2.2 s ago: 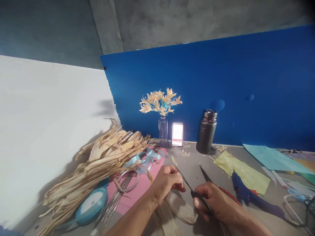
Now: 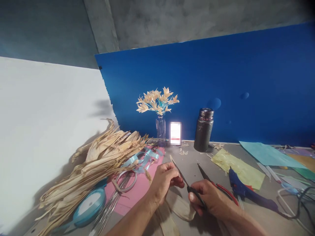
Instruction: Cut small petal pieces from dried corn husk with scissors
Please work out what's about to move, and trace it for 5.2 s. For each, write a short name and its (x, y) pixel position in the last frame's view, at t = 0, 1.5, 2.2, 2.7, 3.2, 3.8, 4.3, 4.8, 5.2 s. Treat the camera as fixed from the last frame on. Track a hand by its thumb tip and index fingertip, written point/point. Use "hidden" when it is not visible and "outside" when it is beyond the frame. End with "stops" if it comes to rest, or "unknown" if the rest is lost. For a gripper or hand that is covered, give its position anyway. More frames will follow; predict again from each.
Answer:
black-handled scissors: (188, 187) (200, 172) (205, 170) hidden hidden (189, 187) (189, 187) (191, 182) (187, 183)
small corn husk petal: (176, 167) hidden (186, 174) (172, 161) (172, 161) (172, 161) (171, 161) (172, 162) (175, 165)
left hand: (180, 174)/(178, 176) (191, 189)/(188, 189) (193, 177)/(188, 177) (180, 172)/(178, 175) (179, 176)/(176, 177) (180, 175)/(176, 177) (182, 173)/(176, 176) (180, 165)/(176, 171) (178, 165)/(176, 169)
right hand: (185, 194)/(198, 207) (193, 182)/(193, 179) (192, 174)/(194, 175) unknown

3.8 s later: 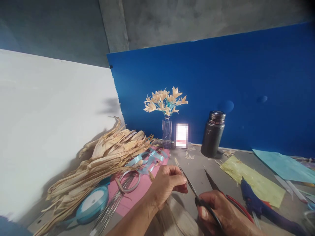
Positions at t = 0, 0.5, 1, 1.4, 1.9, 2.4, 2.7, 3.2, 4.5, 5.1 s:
black-handled scissors: (196, 195) (196, 195) (198, 190) (195, 191) (194, 193) (195, 194) (205, 180) (212, 180) (235, 166) (223, 169)
small corn husk petal: (179, 165) (178, 166) (179, 166) (182, 170) (182, 170) (181, 169) (189, 179) (196, 186) (189, 141) hidden
left hand: (187, 181)/(183, 183) (189, 180)/(182, 182) (187, 171)/(182, 176) (185, 170)/(182, 175) (186, 173)/(182, 177) (187, 173)/(182, 177) (189, 176)/(189, 182) (190, 174)/(193, 187) (193, 141)/(189, 145) (170, 186)/(176, 182)
right hand: (195, 208)/(210, 227) (192, 208)/(208, 223) (202, 200)/(200, 210) (196, 201)/(204, 220) (194, 204)/(205, 222) (193, 203)/(208, 224) (194, 193)/(198, 196) (200, 189)/(201, 187) (225, 166)/(222, 173) (212, 174)/(214, 178)

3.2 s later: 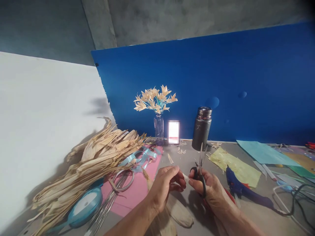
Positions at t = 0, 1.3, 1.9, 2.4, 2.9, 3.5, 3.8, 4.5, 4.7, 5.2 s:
black-handled scissors: (200, 170) (219, 156) (210, 160) (202, 166) (199, 168) (194, 171) (199, 166) (202, 167) (202, 168) (202, 170)
pale corn husk leaf: (179, 212) (179, 212) (179, 212) (179, 212) (179, 212) (177, 190) (177, 194) (180, 190) stops
small corn husk petal: (186, 177) (180, 137) hidden hidden hidden hidden hidden hidden hidden hidden
left hand: (179, 167)/(183, 179) (184, 137)/(181, 141) (163, 181)/(169, 177) (170, 160)/(172, 163) (166, 195)/(168, 184) (179, 167)/(180, 172) (187, 171)/(188, 173) (191, 172)/(187, 177) (197, 181)/(188, 183) (191, 178)/(187, 183)
right hand: (189, 180)/(190, 178) (211, 157)/(209, 164) (200, 165)/(203, 169) (197, 173)/(201, 174) (195, 177)/(202, 179) (188, 185)/(186, 179) (190, 177)/(191, 174) (193, 177)/(193, 174) (192, 180)/(192, 176) (193, 185)/(193, 179)

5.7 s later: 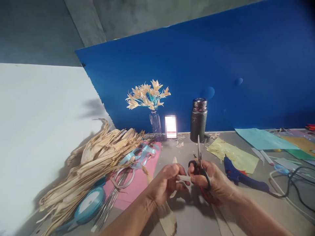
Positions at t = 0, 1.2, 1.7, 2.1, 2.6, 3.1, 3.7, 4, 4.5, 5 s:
black-handled scissors: (200, 164) (197, 162) (188, 166) (186, 169) (182, 173) (183, 173) (190, 180) (190, 179) (190, 183) (191, 185)
pale corn husk leaf: (177, 184) (176, 184) (174, 181) (173, 182) (174, 183) (172, 186) (168, 188) stops
left hand: (181, 169)/(183, 176) (188, 172)/(185, 175) (183, 164)/(182, 171) (178, 162)/(176, 166) (178, 164)/(178, 166) (175, 164)/(176, 166) (173, 169)/(169, 171) (171, 170)/(167, 172) (172, 170)/(169, 171) (172, 173)/(169, 172)
right hand: (190, 178)/(192, 174) (188, 172)/(190, 170) (183, 175)/(188, 181) unknown

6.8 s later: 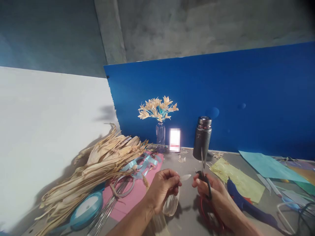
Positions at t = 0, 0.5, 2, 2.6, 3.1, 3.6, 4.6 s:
black-handled scissors: (203, 173) (189, 190) (195, 181) (199, 177) (197, 177) (199, 177) (203, 175)
small corn husk petal: hidden (181, 169) (170, 167) (189, 187) (185, 180) (179, 174) (191, 187)
left hand: (182, 177)/(178, 180) (178, 173)/(175, 177) (171, 168)/(171, 171) (185, 185)/(188, 188) (186, 180)/(186, 183) (179, 172)/(179, 174) (192, 184)/(190, 186)
right hand: (196, 179)/(195, 185) (185, 201)/(195, 204) (192, 190)/(203, 197) (190, 187)/(192, 185) (190, 185)/(193, 193) unknown

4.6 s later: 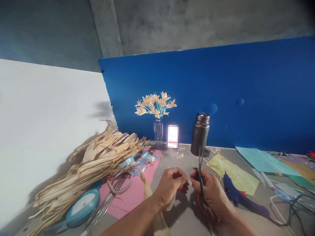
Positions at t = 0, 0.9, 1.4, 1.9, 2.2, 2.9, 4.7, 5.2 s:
black-handled scissors: (199, 170) (198, 172) (184, 181) (185, 182) (184, 182) (202, 171) (205, 171) (215, 162)
small corn husk petal: (188, 183) (189, 181) (178, 163) (178, 164) (178, 163) (188, 181) (189, 176) (179, 160)
left hand: (189, 179)/(187, 181) (188, 183)/(186, 186) (179, 167)/(179, 169) (179, 167)/(179, 169) (179, 167)/(179, 171) (186, 181)/(187, 186) (194, 180)/(189, 178) (180, 163)/(179, 166)
right hand: (191, 180)/(191, 178) (193, 182)/(194, 182) (178, 188)/(186, 198) (178, 189)/(188, 199) (179, 188)/(187, 203) (192, 179)/(193, 177) (193, 176)/(195, 174) (203, 165)/(203, 169)

